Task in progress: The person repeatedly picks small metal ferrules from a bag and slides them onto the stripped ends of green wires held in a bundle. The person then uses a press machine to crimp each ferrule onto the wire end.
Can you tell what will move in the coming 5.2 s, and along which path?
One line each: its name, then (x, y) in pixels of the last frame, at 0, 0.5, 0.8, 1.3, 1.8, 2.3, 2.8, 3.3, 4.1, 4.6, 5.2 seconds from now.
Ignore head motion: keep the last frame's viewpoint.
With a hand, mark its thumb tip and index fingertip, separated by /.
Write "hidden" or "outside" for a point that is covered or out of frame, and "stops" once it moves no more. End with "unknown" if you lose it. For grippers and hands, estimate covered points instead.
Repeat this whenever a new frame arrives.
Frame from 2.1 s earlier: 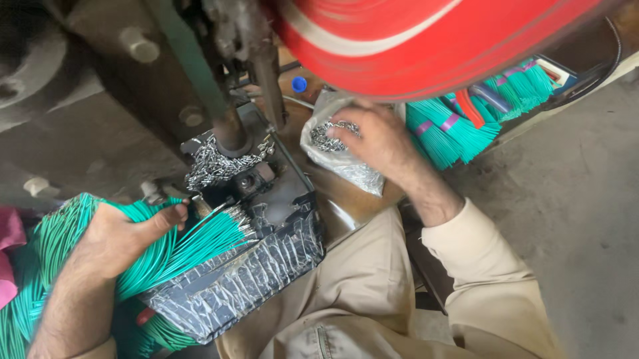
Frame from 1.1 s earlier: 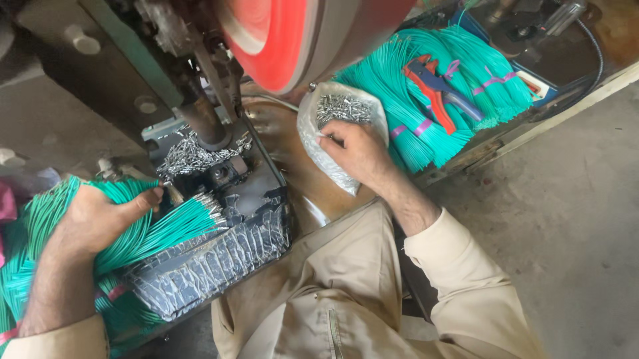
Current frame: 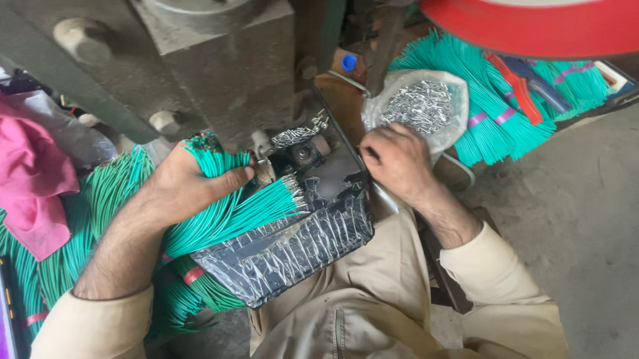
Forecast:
bundle of green wires: (218, 175) (226, 160) (231, 157) (233, 157) (237, 154) (236, 155) (233, 153) (232, 155) (235, 155) (236, 155) (231, 153)
plastic bag of metal ferrules: (417, 112) (405, 116) stops
left hand: (249, 177)/(250, 156) (251, 168)/(249, 161) (253, 164)/(254, 157) (257, 164)/(255, 155) (257, 164)/(258, 154) (255, 166)/(259, 154) (251, 161)/(252, 152) (252, 161)/(252, 153) (254, 163)/(258, 151) (260, 165)/(258, 159) (253, 159)/(253, 152)
right hand: (365, 150)/(366, 148) (409, 116)/(406, 100) (427, 91)/(422, 84) (335, 186)/(324, 179) (345, 150)/(338, 142) (313, 134)/(311, 130) (287, 149)/(287, 146) (289, 150)/(290, 149) (327, 179)/(325, 171) (336, 169)/(336, 162) (289, 150)/(290, 148)

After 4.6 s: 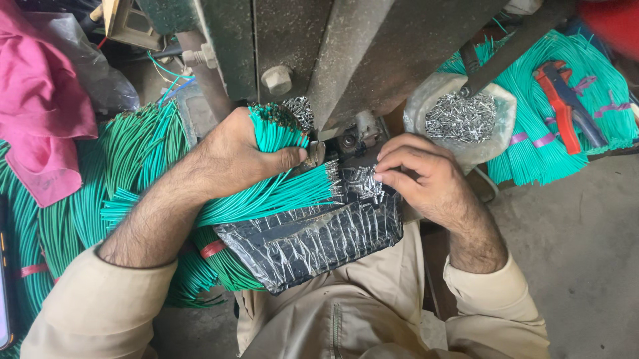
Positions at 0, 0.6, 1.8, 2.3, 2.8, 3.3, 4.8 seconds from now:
right hand: (381, 174)/(384, 167) (332, 144)/(332, 142) (389, 172)/(392, 163) (386, 171)/(384, 163) (338, 143)/(335, 141) (331, 147)/(334, 150) (329, 147)/(332, 147)

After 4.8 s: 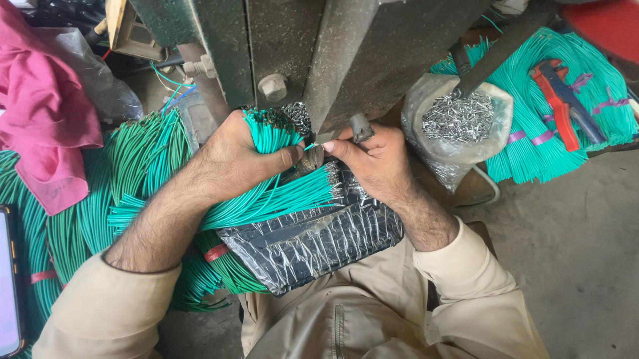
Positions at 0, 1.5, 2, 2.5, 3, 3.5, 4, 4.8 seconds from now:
left hand: (297, 155)/(299, 147) (296, 169)/(301, 158) (300, 169)/(308, 156) (299, 158)/(298, 151) (296, 157)/(293, 152) (296, 158)/(303, 146) (298, 164)/(301, 154) (300, 152)/(298, 149)
right hand: (330, 146)/(333, 147) (339, 144)/(335, 141) (331, 147)/(336, 150) (330, 147)/(334, 149) (335, 146)/(338, 154) (369, 166)/(367, 158) (373, 177)/(379, 171) (331, 147)/(332, 147)

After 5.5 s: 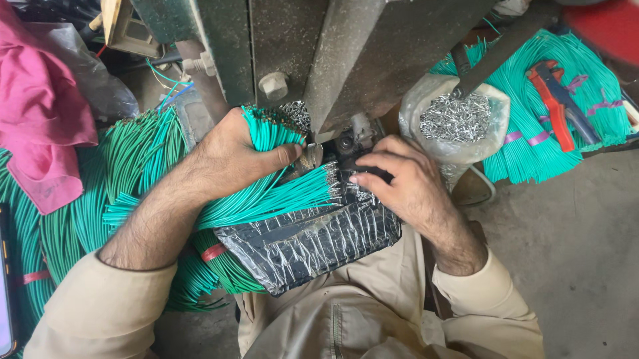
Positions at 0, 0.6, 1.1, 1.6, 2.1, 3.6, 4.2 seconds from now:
left hand: (297, 154)/(297, 145) (297, 157)/(298, 149) (297, 154)/(297, 148) (298, 156)/(295, 150) (298, 165)/(298, 159) (294, 156)/(295, 151) (291, 148)/(289, 141)
right hand: (359, 178)/(363, 164) (354, 145)/(348, 141) (329, 146)/(332, 148) (329, 146)/(334, 145) (336, 148)/(335, 146) (328, 146)/(329, 150) (332, 135)/(331, 127)

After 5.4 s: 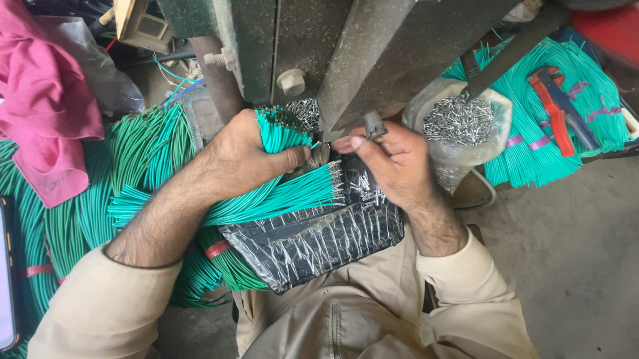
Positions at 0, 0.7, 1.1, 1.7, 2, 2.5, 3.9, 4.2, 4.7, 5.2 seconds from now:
right hand: (355, 144)/(348, 141) (337, 147)/(335, 146) (373, 177)/(370, 163) (355, 148)/(351, 141) (335, 147)/(337, 148) (338, 155)/(335, 152) (334, 148)/(338, 151) stops

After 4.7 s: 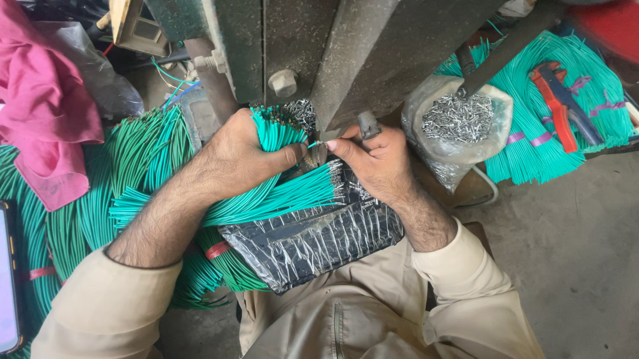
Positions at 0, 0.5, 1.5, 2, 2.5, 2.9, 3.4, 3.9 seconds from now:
left hand: (297, 153)/(299, 141) (299, 152)/(300, 142) (302, 153)/(298, 146) (302, 160)/(305, 149) (304, 162)/(305, 151) (304, 162)/(305, 153) (297, 153)/(295, 149) (301, 153)/(300, 146)
right hand: (332, 145)/(335, 148) (332, 145)/(336, 148) (341, 161)/(337, 154) (391, 172)/(386, 164) (379, 179)/(377, 171) (380, 170)/(379, 163) (346, 144)/(342, 138) (333, 146)/(336, 147)

